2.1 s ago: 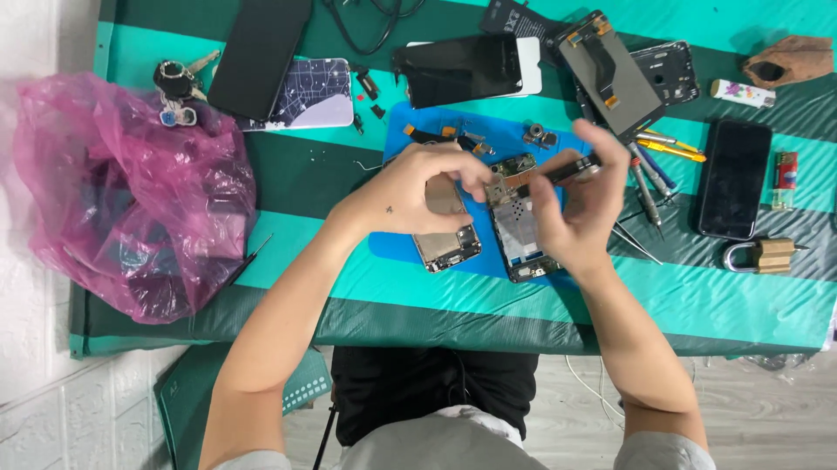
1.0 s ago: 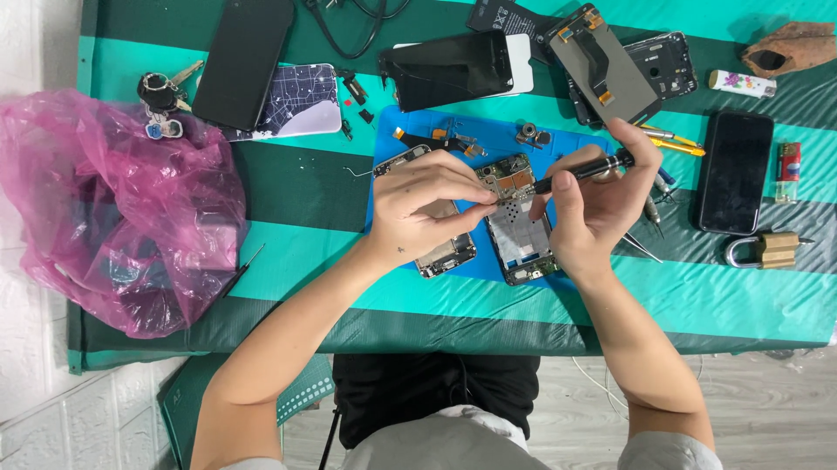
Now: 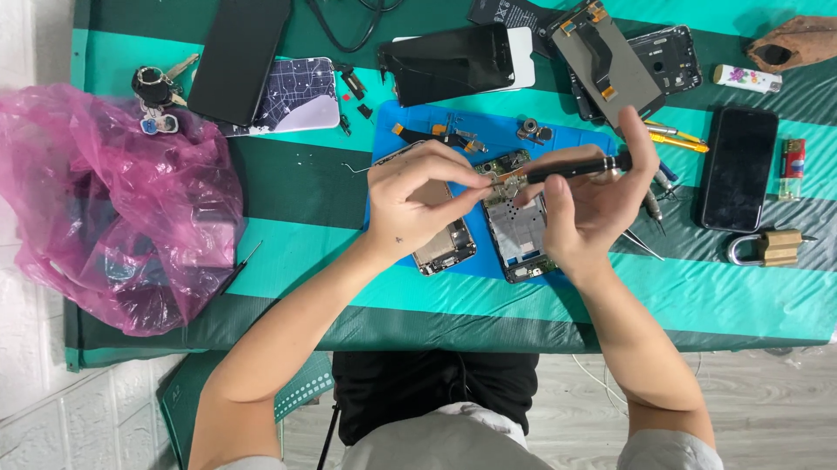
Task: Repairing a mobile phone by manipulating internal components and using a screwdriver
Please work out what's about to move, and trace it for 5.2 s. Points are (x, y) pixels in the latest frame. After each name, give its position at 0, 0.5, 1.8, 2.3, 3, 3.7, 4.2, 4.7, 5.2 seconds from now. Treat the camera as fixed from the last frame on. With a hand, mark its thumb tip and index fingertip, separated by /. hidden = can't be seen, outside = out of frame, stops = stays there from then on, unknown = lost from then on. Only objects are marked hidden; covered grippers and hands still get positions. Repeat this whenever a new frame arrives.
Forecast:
black precision screwdriver: (570, 168) (567, 166) (574, 173) (562, 151) (507, 162) (500, 167) (498, 166) (494, 159) (483, 163)
left hand: (492, 186)/(481, 182) (487, 178)/(476, 158) (487, 186)/(469, 131) (456, 148)/(466, 142) (458, 180)/(491, 123) (457, 182)/(493, 139) (457, 182)/(493, 137) (458, 184)/(487, 129) (457, 185)/(480, 116)
right hand: (553, 174)/(622, 116) (552, 164)/(607, 142) (558, 170)/(620, 158) (540, 154)/(629, 100) (499, 167)/(532, 120) (496, 169)/(512, 126) (493, 170)/(506, 126) (494, 166)/(493, 120) (490, 162)/(471, 130)

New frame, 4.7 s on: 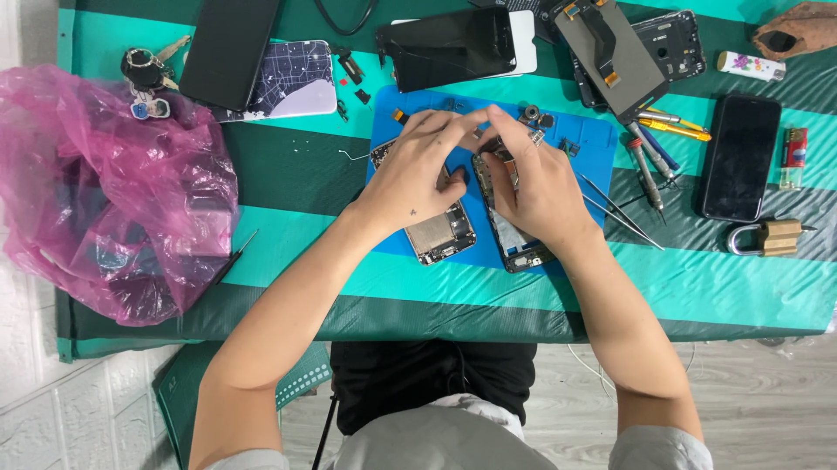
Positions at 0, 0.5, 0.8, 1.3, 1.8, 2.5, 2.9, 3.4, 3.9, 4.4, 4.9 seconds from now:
black precision screwdriver: (494, 146) (483, 150) (492, 148) (482, 147) (490, 147) (489, 147) (487, 147) (486, 149) (533, 139) (486, 178) (467, 193)
left hand: (457, 172)/(487, 115) (456, 173)/(481, 101) (459, 172)/(484, 101) (459, 172)/(482, 104) (457, 174)/(486, 105) (455, 173)/(485, 108) (457, 173)/(486, 109) (457, 172)/(486, 107) (437, 151)/(464, 151) (435, 178)/(447, 178) (433, 179)/(453, 176)
right hand: (494, 154)/(495, 105) (491, 149)/(472, 115) (478, 148)/(474, 111) (484, 145)/(471, 121) (495, 148)/(485, 121) (496, 151)/(486, 121) (489, 146)/(477, 118) (486, 147)/(478, 118) (538, 130)/(580, 85) (464, 197)/(498, 164) (446, 201)/(481, 185)

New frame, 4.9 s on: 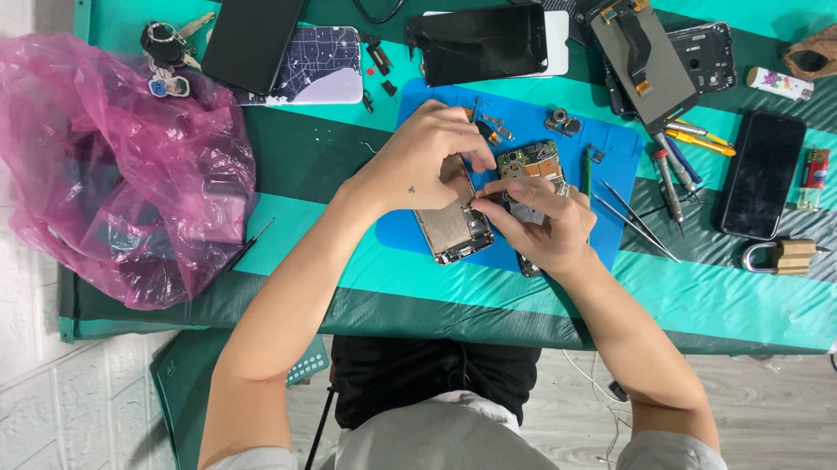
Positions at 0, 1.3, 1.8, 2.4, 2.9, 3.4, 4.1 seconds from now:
left hand: (457, 178)/(479, 175) (455, 174)/(478, 175) (453, 173)/(476, 178) (449, 184)/(480, 187) (447, 192)/(473, 188) (463, 197)/(489, 195) (483, 223)/(492, 195)
right hand: (472, 201)/(512, 187) (466, 200)/(480, 186) (468, 203)/(464, 181) (473, 204)/(470, 187) (490, 197)/(482, 180) (499, 211)/(482, 188) (493, 212)/(482, 196)

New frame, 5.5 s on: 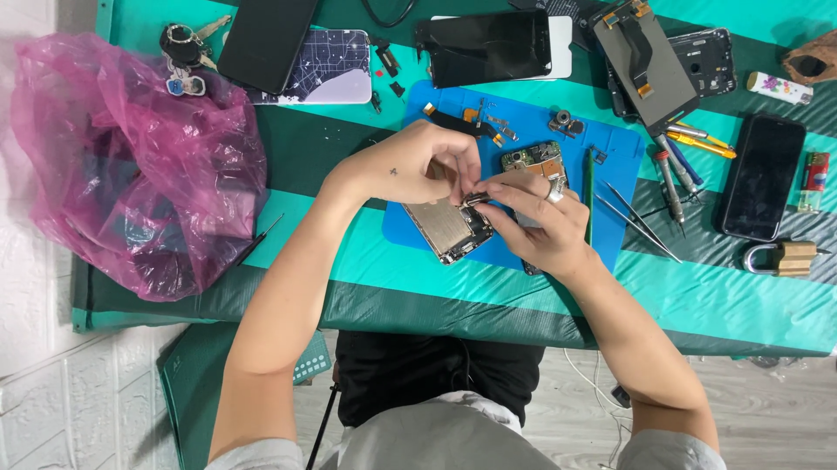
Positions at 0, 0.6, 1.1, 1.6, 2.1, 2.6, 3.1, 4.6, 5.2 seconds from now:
left hand: (446, 183)/(474, 188) (456, 196)/(477, 195) (453, 182)/(489, 192) (456, 179)/(491, 185) (458, 181)/(492, 184) (458, 183)/(502, 176) (459, 180)/(500, 172) (515, 176)/(528, 158) (519, 173)/(529, 157)
right hand: (476, 202)/(482, 185) (475, 204)/(476, 189) (469, 204)/(460, 190) (463, 208)/(458, 189) (479, 198)/(476, 185) (472, 199)/(474, 184) (462, 205)/(462, 191) (589, 131)/(649, 95) (591, 130)/(654, 97)

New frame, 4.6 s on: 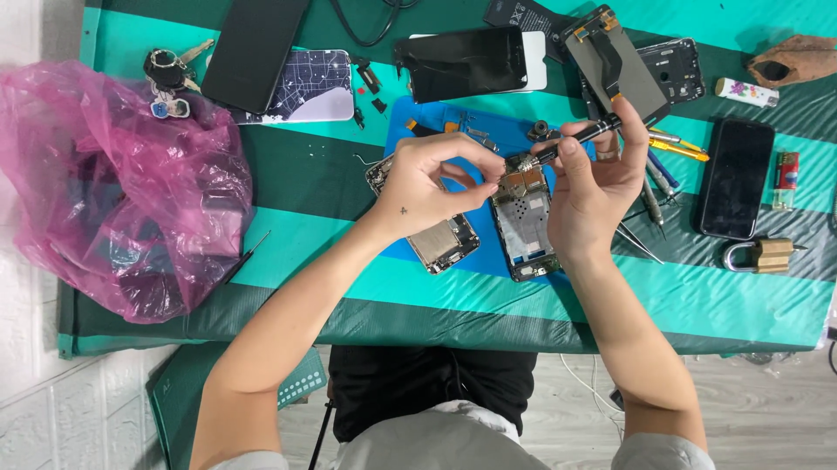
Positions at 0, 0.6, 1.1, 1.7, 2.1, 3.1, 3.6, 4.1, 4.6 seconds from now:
black precision screwdriver: (568, 141) (573, 142) (575, 143) (577, 144) (577, 146) (589, 151) (588, 154) (589, 161) (585, 169)
left hand: (496, 185)/(507, 168) (499, 183)/(507, 167) (501, 180)/(512, 168) (504, 183)/(508, 178) (505, 186)/(504, 186) (508, 183)/(506, 186) (508, 189)/(504, 186) (504, 183)/(504, 183) (503, 179)/(513, 187)
right hand: (567, 140)/(621, 103) (568, 138)/(626, 105) (569, 140)/(626, 105) (565, 142)/(622, 108) (565, 144)/(622, 110) (578, 150)/(634, 125) (577, 151)/(635, 132) (571, 156)/(635, 143) (564, 169)/(642, 142)

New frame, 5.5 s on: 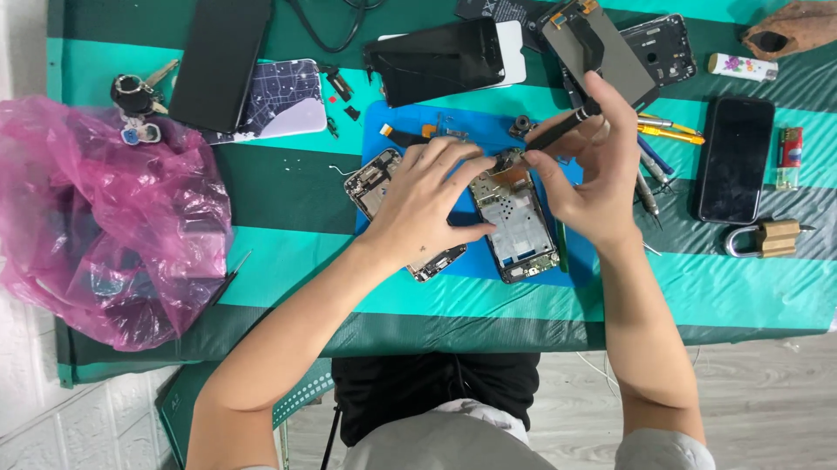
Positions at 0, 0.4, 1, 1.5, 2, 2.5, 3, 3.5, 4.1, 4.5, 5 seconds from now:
black precision screwdriver: (555, 132) (553, 128) (545, 131) (542, 135) (531, 147) (528, 151) (533, 146) (531, 146) (519, 155) stops
left hand: (495, 228)/(492, 161) (491, 206)/(489, 167) stops
right hand: (530, 152)/(587, 81) (537, 142)/(574, 84) (534, 144)/(567, 86) (522, 145)/(555, 85) (518, 156)/(527, 113) (517, 158)/(524, 122) (525, 153)/(540, 113) (523, 154)/(537, 113) (517, 157)/(518, 129) (512, 152)/(513, 132) (504, 163)/(512, 131)

